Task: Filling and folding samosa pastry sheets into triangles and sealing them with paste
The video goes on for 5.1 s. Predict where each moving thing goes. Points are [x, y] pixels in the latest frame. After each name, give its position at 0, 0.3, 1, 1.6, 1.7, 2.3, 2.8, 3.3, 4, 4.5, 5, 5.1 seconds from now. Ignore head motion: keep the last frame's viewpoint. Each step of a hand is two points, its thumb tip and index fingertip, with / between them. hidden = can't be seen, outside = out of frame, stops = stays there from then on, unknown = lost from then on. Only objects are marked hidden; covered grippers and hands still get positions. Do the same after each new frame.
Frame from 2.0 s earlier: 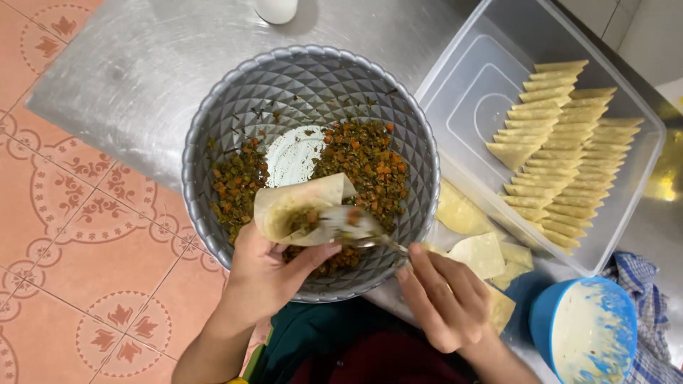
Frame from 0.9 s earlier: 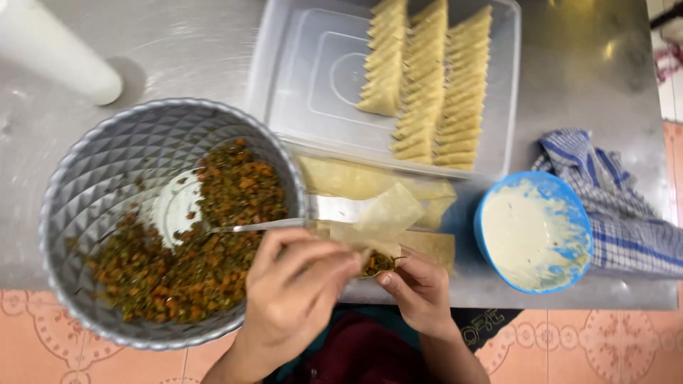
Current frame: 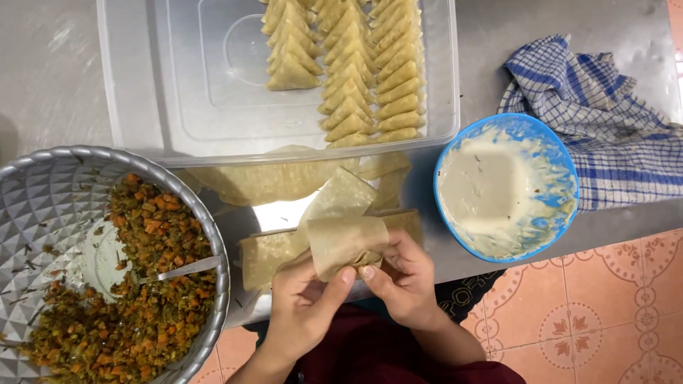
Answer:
samosa pastry wrapper: [348, 247] [340, 259] [312, 249] [362, 307] [358, 294] [367, 276] [368, 238] [356, 237] [336, 239] [339, 250] [350, 268] [348, 284]
left hand: [351, 270]/[360, 255] [348, 289]/[356, 286] [328, 279]/[323, 264] [371, 341]/[349, 320] [360, 380]/[341, 302] [367, 305]/[363, 251] [366, 267]/[368, 243] [357, 272]/[358, 232] [350, 270]/[346, 238] [353, 282]/[347, 237] [359, 308]/[362, 295] [359, 316]/[363, 308]
right hand: [364, 270]/[366, 246] [368, 261]/[363, 233] [358, 272]/[358, 252] [372, 307]/[360, 255] [369, 290]/[385, 243] [379, 295]/[374, 270] [493, 212]/[490, 190] [419, 276]/[381, 235] [545, 214]/[508, 206] [351, 330]/[326, 282] [356, 354]/[326, 287] [359, 345]/[336, 262]

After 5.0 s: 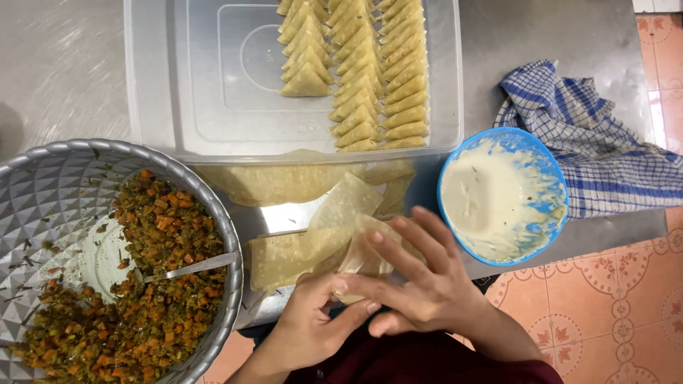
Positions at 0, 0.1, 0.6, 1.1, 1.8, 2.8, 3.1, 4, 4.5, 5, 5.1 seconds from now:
samosa pastry wrapper: [366, 261] [364, 275] [359, 279] [364, 257] [367, 261] [360, 262] [363, 268] [369, 285] [361, 265] [368, 269] [370, 267]
left hand: [373, 300]/[375, 288] [375, 306]/[377, 299] [363, 311]/[373, 290] [367, 287]/[377, 260] [375, 270]/[362, 229] [361, 271]/[359, 246] [365, 278]/[356, 241] [381, 291]/[385, 295] [383, 278]/[365, 241] [351, 256]/[348, 248] [349, 254]/[345, 248]
right hand: [375, 341]/[345, 278] [379, 332]/[354, 254] [422, 316]/[388, 243] [382, 279]/[415, 238] [386, 275]/[414, 239] [433, 297]/[420, 249] [404, 295]/[426, 243] [408, 284]/[389, 236] [402, 284]/[409, 235] [402, 264]/[427, 244] [398, 265]/[422, 231]

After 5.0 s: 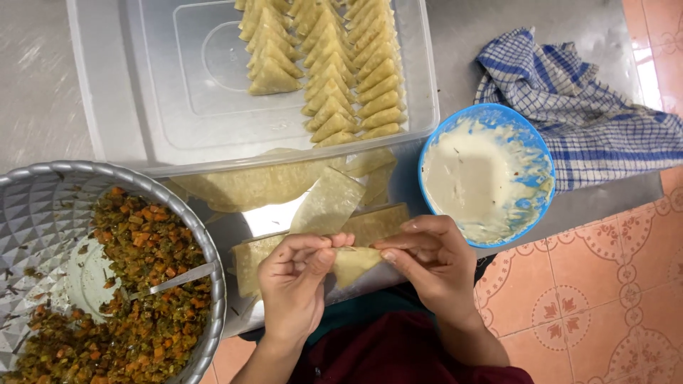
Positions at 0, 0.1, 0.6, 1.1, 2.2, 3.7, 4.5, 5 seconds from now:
samosa pastry wrapper: [354, 262] [356, 260] [317, 98] [265, 94] [278, 95] stops
samosa pastry wrapper: [327, 205] [327, 205] [308, 212] [305, 215] [355, 273] [380, 245] [380, 267] [380, 279]
left hand: [329, 253]/[326, 245] [327, 252]/[323, 245] [299, 262]/[306, 246] [289, 269]/[298, 243] [341, 314]/[327, 298] [345, 271]/[334, 258] [349, 286]/[343, 277] [340, 297]/[365, 283]
right hand: [385, 255]/[408, 232] [381, 256]/[402, 219] [307, 118]/[304, 61] [291, 83]/[228, 56] [378, 311]/[376, 289] [411, 243]/[398, 206] [405, 280]/[443, 257] [386, 279]/[434, 256]

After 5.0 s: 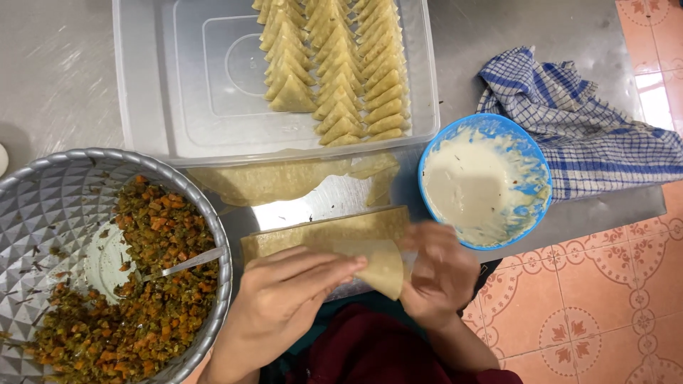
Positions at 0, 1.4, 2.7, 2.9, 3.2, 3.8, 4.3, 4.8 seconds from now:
metal spoon: [176, 268] [142, 255] [160, 258] [175, 279] [151, 259] [157, 266] [176, 264] [104, 268]
samosa pastry wrapper: [378, 266] outside outside outside outside outside outside [87, 309]
left hand: [339, 276]/[363, 262] outside [32, 375]/outside [33, 374]/outside [31, 374]/[8, 383] [45, 369]/[9, 380] [58, 360]/[6, 375] [123, 323]/[94, 316]
right hand: [384, 269]/[429, 245] [167, 245]/[121, 255] [177, 262]/[167, 265] [161, 297]/[152, 283] [134, 256]/[130, 239] [135, 271]/[135, 273] [158, 265]/[157, 264] [91, 296]/[102, 293]

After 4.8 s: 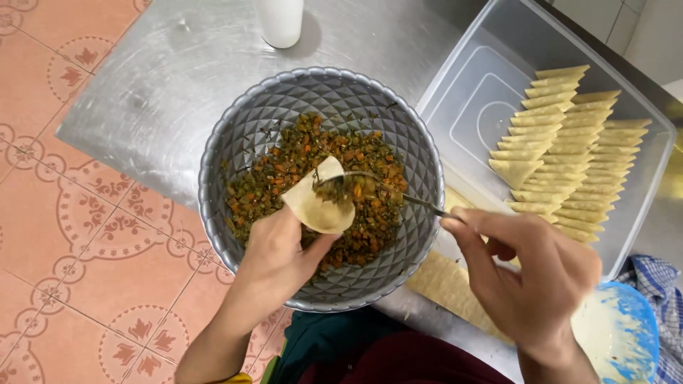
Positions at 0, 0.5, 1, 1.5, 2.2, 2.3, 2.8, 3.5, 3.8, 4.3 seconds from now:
metal spoon: [393, 192] [404, 192] [392, 213] stops
samosa pastry wrapper: [320, 201] [300, 221] [422, 276] [542, 313] [538, 304] [534, 303] [520, 276] [518, 293] [507, 309] [535, 356]
left hand: [335, 232]/[321, 210] [310, 231]/[311, 222] [413, 319]/[412, 284] [554, 376]/[572, 347] [559, 335]/[536, 300] [553, 328]/[544, 307] [525, 323]/[533, 302] [512, 305]/[503, 317] [511, 327]/[513, 321] [515, 362]/[524, 357]
right hand: [445, 220]/[472, 229] [428, 212]/[438, 211] [441, 320]/[434, 280] [528, 354]/[512, 318] [539, 328]/[534, 306] [545, 330]/[533, 308] [554, 321]/[551, 278] [530, 327]/[558, 309] [548, 339]/[564, 311] [566, 367]/[533, 300]

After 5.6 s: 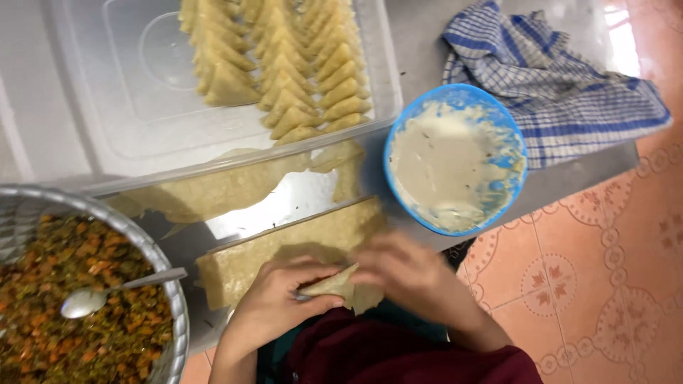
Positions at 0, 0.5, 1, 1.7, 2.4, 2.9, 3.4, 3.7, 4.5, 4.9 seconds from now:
samosa pastry wrapper: [344, 286] [330, 234] [320, 243] [288, 248] [301, 255] [299, 255] [306, 267] [311, 274] [312, 266] [331, 295]
left hand: [343, 300]/[343, 267] [338, 264]/[324, 235] [323, 269]/[317, 231] [301, 266]/[290, 222] [318, 281]/[310, 233] [307, 282]/[292, 220] [319, 292]/[307, 227] [321, 300]/[319, 246] [316, 296]/[322, 256] [331, 319]/[312, 270]
right hand: [359, 274]/[361, 248] [519, 169]/[481, 159] [344, 295]/[327, 248] [490, 222]/[436, 219] [333, 288]/[312, 219] [516, 178]/[478, 178] [350, 338]/[313, 262] [340, 326]/[312, 245] [341, 286]/[364, 236] [341, 282]/[350, 229]

